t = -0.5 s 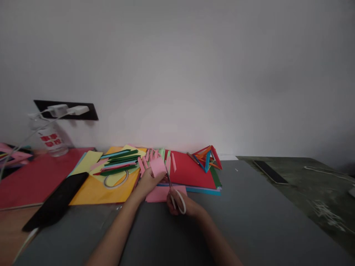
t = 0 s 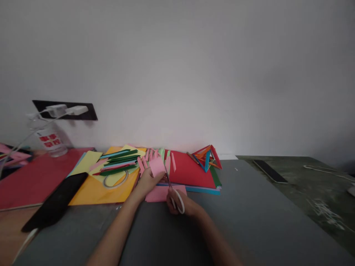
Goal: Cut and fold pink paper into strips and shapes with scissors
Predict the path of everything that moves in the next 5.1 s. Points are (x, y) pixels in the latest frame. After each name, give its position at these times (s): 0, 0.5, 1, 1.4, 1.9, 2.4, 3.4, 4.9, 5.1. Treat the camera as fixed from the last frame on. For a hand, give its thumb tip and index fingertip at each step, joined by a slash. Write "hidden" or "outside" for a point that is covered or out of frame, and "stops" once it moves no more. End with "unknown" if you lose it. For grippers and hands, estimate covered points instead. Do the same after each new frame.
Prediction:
white-handled scissors: (172, 191) (172, 190) (172, 190) (172, 190) (171, 189) (171, 189) (180, 186) (198, 167) (198, 167)
long pink paper strip: (158, 166) (158, 166) (158, 166) (157, 166) (157, 166) (156, 165) (150, 159) (175, 176) (174, 175)
left hand: (164, 173)/(165, 175) (165, 172)/(166, 174) (165, 172)/(165, 174) (164, 172)/(165, 174) (165, 172)/(165, 174) (165, 172)/(165, 174) (155, 162)/(161, 165) (165, 171)/(164, 174) (165, 171)/(165, 174)
right hand: (169, 189)/(173, 212) (172, 188)/(171, 214) (172, 188)/(171, 214) (171, 188)/(171, 214) (170, 188)/(172, 213) (169, 188)/(171, 213) (175, 180)/(177, 195) (193, 173)/(192, 175) (185, 178)/(188, 172)

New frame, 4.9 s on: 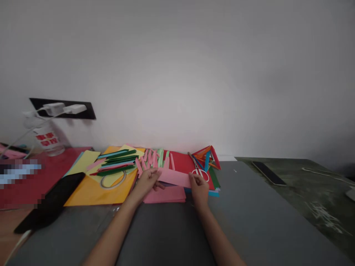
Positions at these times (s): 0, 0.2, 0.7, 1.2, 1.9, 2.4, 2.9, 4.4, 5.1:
long pink paper strip: (174, 177) (173, 176) (171, 179) (172, 178) (172, 179) (173, 179) (172, 180) (172, 185) (173, 188)
left hand: (164, 172)/(163, 175) (163, 172)/(163, 175) (169, 177)/(173, 179) unknown
right hand: (192, 174)/(191, 176) (184, 179)/(187, 174) (174, 187)/(168, 180) (173, 187)/(168, 184) (177, 182)/(175, 179) (176, 182)/(176, 182) (177, 182)/(177, 183) (172, 185)/(172, 186) (172, 184)/(172, 189)

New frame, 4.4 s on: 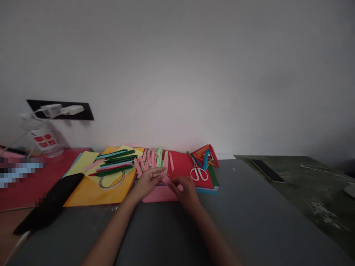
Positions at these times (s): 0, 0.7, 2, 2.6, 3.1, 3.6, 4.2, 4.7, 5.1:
long pink paper strip: (170, 184) (171, 188) (165, 176) (165, 177) (165, 173) (163, 172) (158, 171) (164, 172) (160, 170)
left hand: (166, 176)/(168, 167) (168, 180)/(162, 183) (166, 176)/(163, 182) (167, 178)/(167, 182) (167, 176)/(167, 180) (165, 175)/(165, 180) (168, 179)/(170, 184) (168, 176)/(174, 183) (166, 174)/(170, 180)
right hand: (170, 184)/(171, 185) (171, 183)/(171, 189) (172, 182)/(171, 186) (172, 182)/(171, 187) (173, 181)/(171, 186) (173, 181)/(172, 189) (172, 182)/(171, 189) (171, 181)/(171, 185) (175, 178)/(174, 185)

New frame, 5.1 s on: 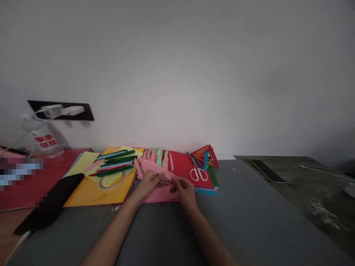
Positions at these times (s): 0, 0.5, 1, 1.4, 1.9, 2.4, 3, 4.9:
long pink paper strip: (160, 170) (158, 167) (165, 174) (167, 176) (166, 174) (162, 170) (161, 172) (171, 172)
left hand: (166, 174)/(170, 180) (161, 169)/(163, 176) (166, 175)/(168, 182) (166, 176)/(167, 184) (157, 166)/(158, 170) (150, 163)/(152, 166) (153, 164)/(152, 165) (159, 168)/(160, 170)
right hand: (175, 178)/(173, 185) (180, 176)/(177, 179) (171, 182)/(172, 191) (170, 182)/(170, 192) (170, 182)/(170, 192) (174, 179)/(173, 190) (174, 182)/(171, 181) (187, 175)/(188, 173)

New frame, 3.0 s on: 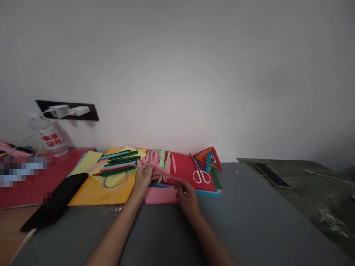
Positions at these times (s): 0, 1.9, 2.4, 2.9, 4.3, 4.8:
long pink paper strip: (164, 173) (174, 174) (174, 174) (181, 176) (178, 178) (178, 178)
left hand: (156, 165)/(155, 166) (162, 169)/(163, 171) (166, 173)/(167, 177) (167, 175)/(171, 180) (174, 181)/(180, 178) (174, 181)/(180, 180)
right hand: (177, 183)/(174, 183) (190, 176)/(190, 174) (189, 177)/(192, 171) (175, 185)/(171, 183) (176, 182)/(176, 184) (177, 181)/(178, 185)

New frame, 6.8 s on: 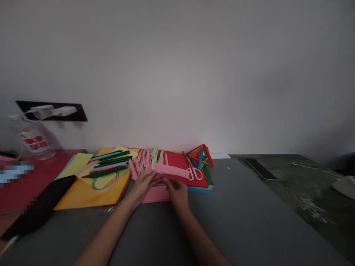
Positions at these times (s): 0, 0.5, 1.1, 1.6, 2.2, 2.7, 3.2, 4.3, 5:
long pink paper strip: (172, 170) (179, 173) (178, 173) (175, 174) (165, 165) (166, 165) (163, 165) (163, 166) (164, 168)
left hand: (158, 172)/(161, 175) (165, 177)/(170, 180) (165, 178)/(170, 181) (165, 180)/(167, 182) (158, 173)/(159, 177) (159, 173)/(159, 176) (156, 172)/(157, 176) (156, 172)/(156, 178) (156, 173)/(156, 179)
right hand: (167, 179)/(166, 184) (175, 174)/(175, 183) (175, 175)/(173, 183) (170, 177)/(168, 184) unknown

